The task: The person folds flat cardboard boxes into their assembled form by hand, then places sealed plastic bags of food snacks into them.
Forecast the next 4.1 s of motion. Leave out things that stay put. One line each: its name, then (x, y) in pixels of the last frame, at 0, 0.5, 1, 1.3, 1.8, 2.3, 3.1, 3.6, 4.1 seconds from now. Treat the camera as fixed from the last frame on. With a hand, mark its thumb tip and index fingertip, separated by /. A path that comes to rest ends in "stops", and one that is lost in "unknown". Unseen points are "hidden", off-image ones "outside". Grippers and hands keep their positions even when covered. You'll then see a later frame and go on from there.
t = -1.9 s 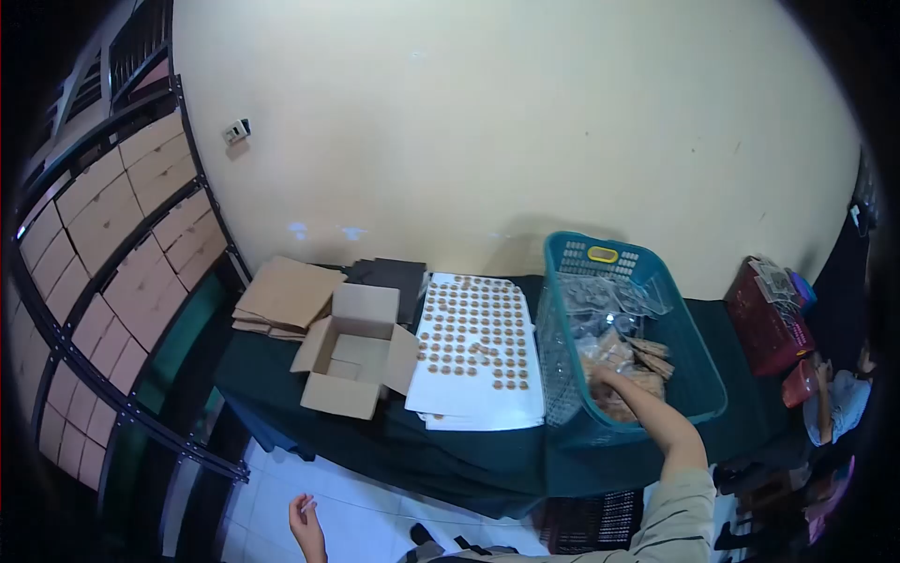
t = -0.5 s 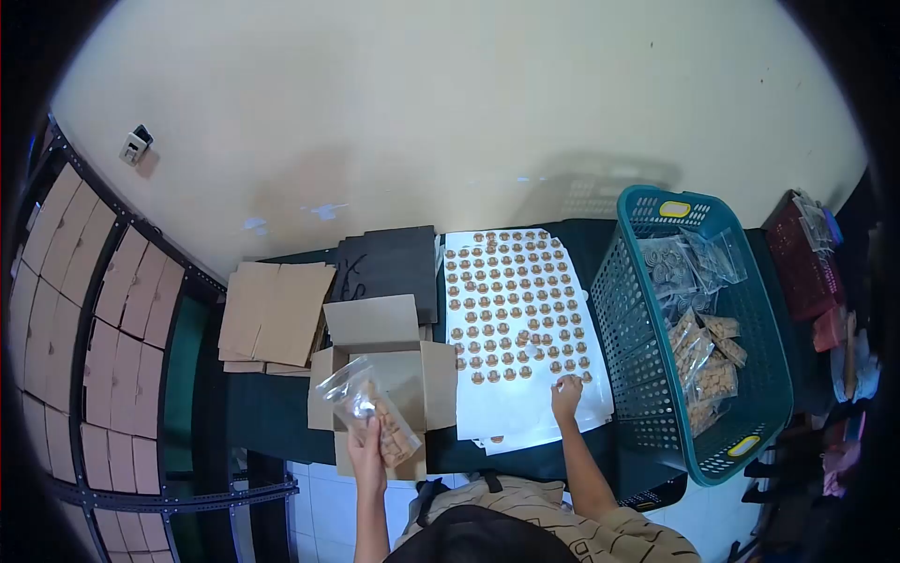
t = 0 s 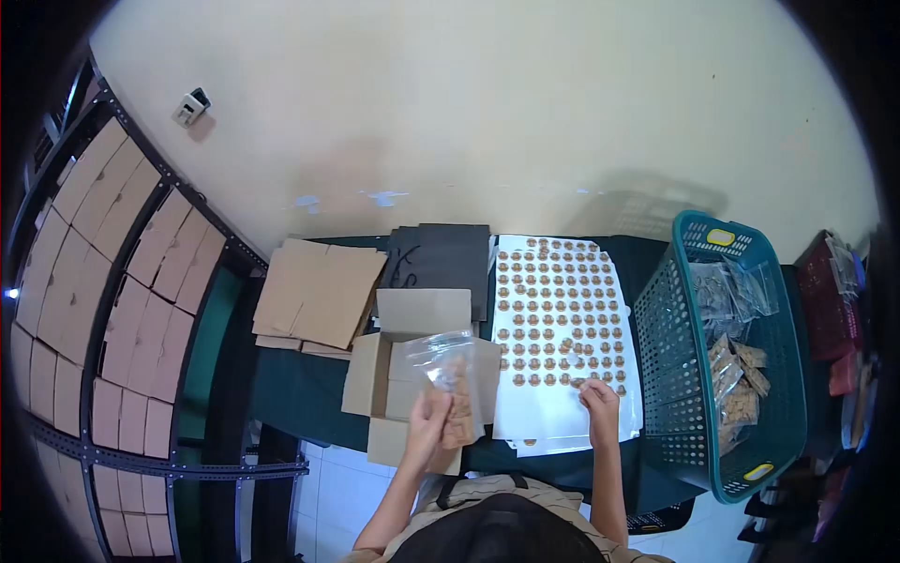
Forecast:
clear zip bag of brown snacks: (450, 391) (489, 403) (504, 408) (502, 411) (512, 411) (541, 419) (552, 424) (550, 420) (512, 413)
round brown logo sticker: (578, 383) (491, 417) (509, 419) (506, 420) (514, 419) (541, 427) (548, 435) (548, 426) (509, 424)
left hand: (445, 396)/(446, 388) (471, 406)/(481, 394) (498, 419)/(492, 392) (501, 423)/(498, 402) (509, 424)/(508, 402) (534, 434)/(534, 408) (548, 428)/(551, 407) (541, 435)/(542, 411) (503, 428)/(506, 408)
right hand: (585, 388)/(584, 388) (501, 419)/(508, 408) (518, 424)/(530, 413) (515, 427)/(526, 415) (529, 421)/(538, 407) (552, 424)/(556, 417) (554, 436)/(566, 424) (563, 425)/(566, 418) (511, 421)/(522, 407)

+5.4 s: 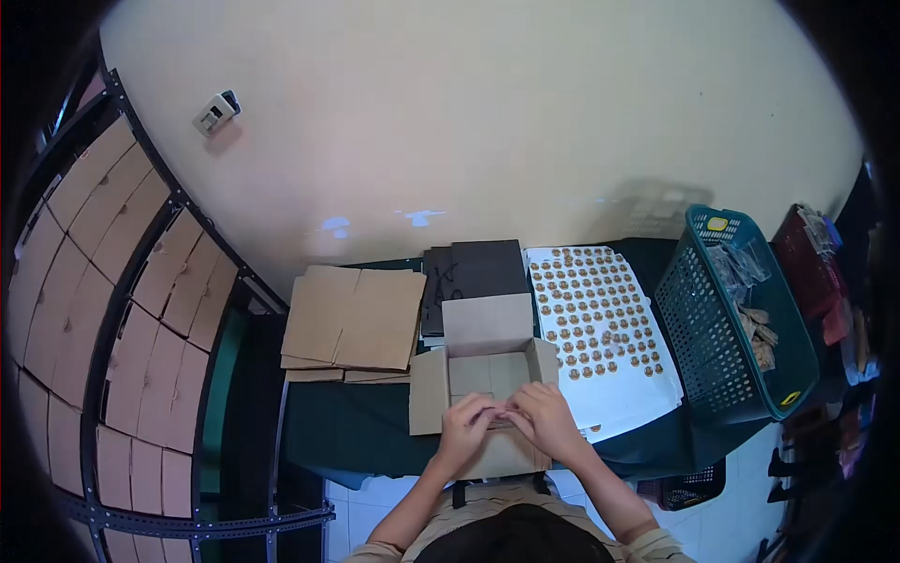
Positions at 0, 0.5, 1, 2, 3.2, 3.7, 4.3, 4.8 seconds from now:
clear zip bag of brown snacks: (498, 415) (449, 415) (477, 417) (466, 411) (479, 387) (469, 394) (471, 393) (476, 394)
round brown logo sticker: hidden hidden (467, 417) hidden (481, 385) (470, 392) stops
left hand: (498, 409)/(500, 406) (434, 382)/(437, 385) (454, 380)/(450, 372) (455, 393)/(457, 395) (380, 376)/(390, 364) (362, 412)/(368, 403) (454, 397)/(452, 390) (620, 359)/(617, 356)
right hand: (508, 419)/(514, 407) (468, 423)/(482, 421) (505, 408)/(508, 414) (476, 414)/(488, 410) (484, 403)/(478, 403) (465, 410)/(484, 402) (489, 407)/(498, 391) (787, 352)/(786, 337)

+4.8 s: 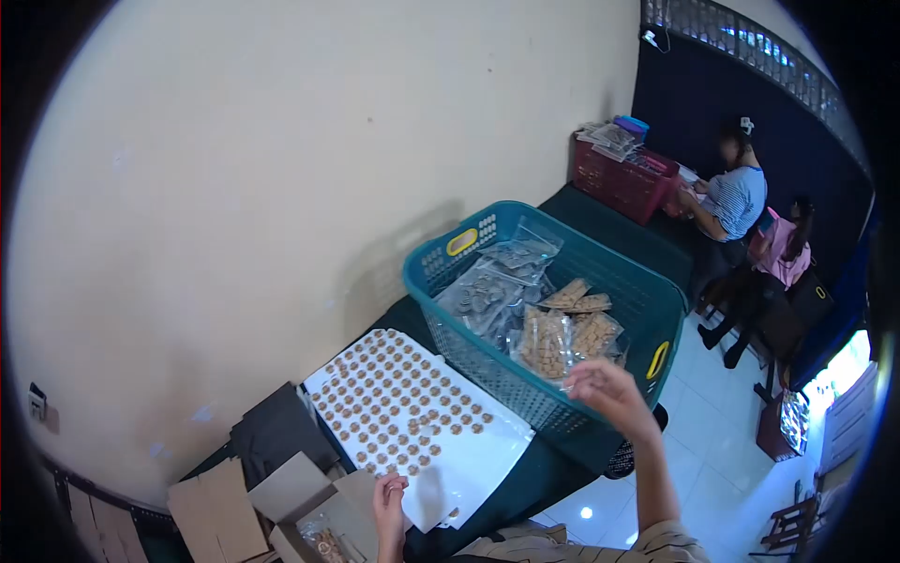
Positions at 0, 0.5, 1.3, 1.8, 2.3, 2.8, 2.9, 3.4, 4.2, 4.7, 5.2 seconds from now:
clear zip bag of brown snacks: (546, 342) (546, 345) (568, 345) (448, 449) (426, 474) (418, 442) (414, 449) (370, 494) (397, 481) (435, 467) (445, 469)
round brown logo sticker: (477, 428) (477, 428) (477, 428) (477, 428) (477, 428) (477, 428) (477, 428) (477, 428) (462, 432) (445, 472) (455, 473)
left hand: (395, 482)/(396, 475) (412, 476)/(411, 470) (445, 457)/(438, 447) (446, 458)/(436, 446) (415, 471)/(408, 461) (438, 481)/(442, 479) (435, 478)/(442, 476) (375, 498)/(371, 492) (396, 488)/(394, 483) (425, 476)/(430, 468) (448, 475)/(439, 467)
right hand: (582, 393)/(574, 371) (546, 332)/(546, 314) (603, 340)/(619, 325) (471, 453)/(462, 440) (442, 465)/(437, 450) (447, 439)/(436, 432) (442, 454)/(431, 446) (442, 473)/(438, 467) (467, 429)/(468, 428) (455, 467)/(451, 454) (462, 470)/(461, 456)

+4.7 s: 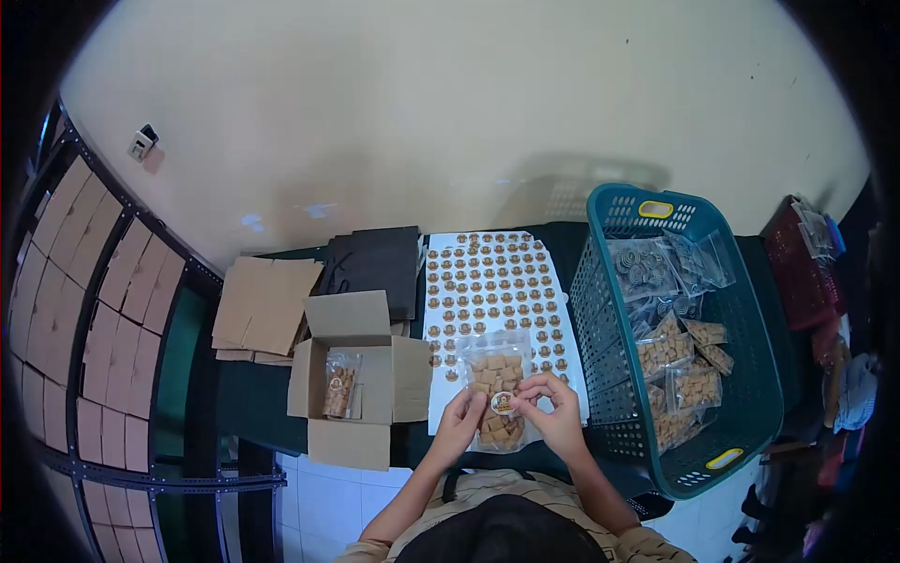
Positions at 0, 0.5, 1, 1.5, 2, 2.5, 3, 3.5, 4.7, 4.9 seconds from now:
clear zip bag of brown snacks: (496, 391) (504, 400) (503, 399) (501, 398) (502, 398) (502, 395) (495, 394) (495, 387) (497, 393) (476, 393)
round brown logo sticker: (502, 403) (509, 411) (509, 407) (506, 408) (505, 408) (502, 401) (495, 401) (496, 394) (500, 403) (476, 408)
left hand: (482, 392)/(491, 388) (503, 408)/(500, 394) (506, 412)/(500, 391) (501, 412)/(497, 389) (500, 409)/(499, 398) (507, 408)/(501, 385) (490, 397)/(492, 387) (494, 404)/(491, 379) (462, 372)/(466, 366) (456, 380)/(459, 377)
right hand: (514, 405)/(521, 390) (518, 413)/(528, 400) (520, 408)/(531, 396) (514, 409)/(527, 398) (515, 402)/(538, 381) (504, 396)/(514, 389) (500, 412)/(504, 376) (504, 390)/(501, 375) (508, 390)/(510, 383) (490, 393)/(515, 357)

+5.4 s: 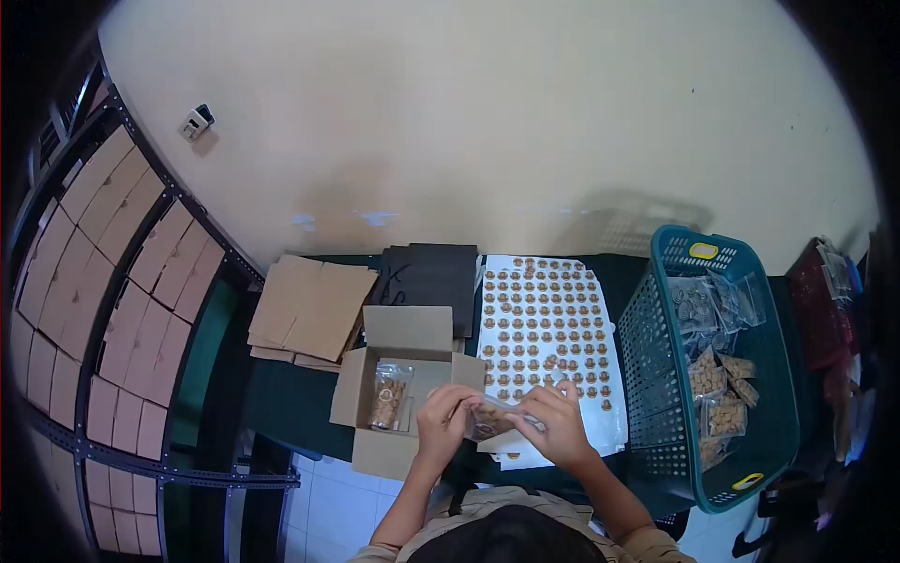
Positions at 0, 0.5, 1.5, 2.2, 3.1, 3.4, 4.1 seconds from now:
clear zip bag of brown snacks: (489, 418) (431, 394) (340, 413) (327, 420) (407, 396) (409, 395) (413, 403)
round brown logo sticker: (492, 418) (424, 405) hidden (336, 423) (408, 394) (410, 399) (414, 401)
left hand: (474, 398)/(472, 397) (404, 378)/(400, 372) (338, 398)/(345, 398) (312, 366)/(320, 375) (392, 411)/(389, 399) stops
right hand: (512, 420)/(519, 418) (452, 408)/(467, 416) (350, 412)/(356, 407) (350, 430)/(352, 409) (407, 406)/(419, 410) (406, 410)/(427, 394) (461, 428)/(463, 416)

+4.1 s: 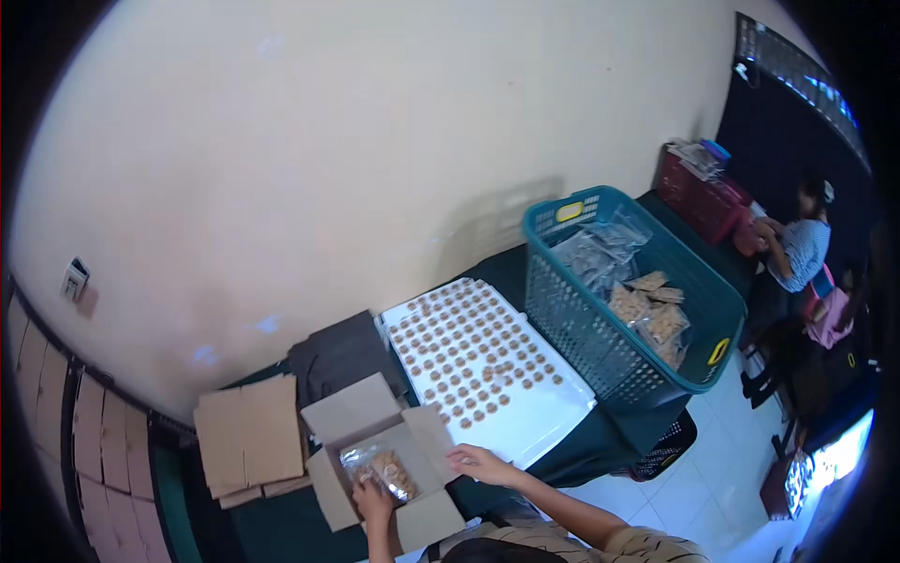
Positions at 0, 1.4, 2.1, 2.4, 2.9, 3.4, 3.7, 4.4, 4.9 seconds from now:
clear zip bag of brown snacks: (665, 324) (657, 327) (662, 304) (694, 309) (514, 406) (502, 417) (456, 428) (447, 456) (496, 420)
left hand: (382, 489)/(368, 477) (531, 435)/(523, 426) (549, 418)/(544, 409) (550, 390)/(546, 382) (540, 402)/(533, 398) (524, 409)/(511, 401) (482, 423)/(467, 420) (468, 447)/(456, 445) (526, 413)/(509, 408)
right hand: (452, 468)/(446, 457) (661, 314)/(658, 306) (675, 299)/(677, 300) (709, 309)/(703, 298) (558, 414)/(555, 408) (554, 411)/(542, 414) (536, 399)/(539, 392) (558, 380)/(559, 375) (555, 378)/(562, 374)

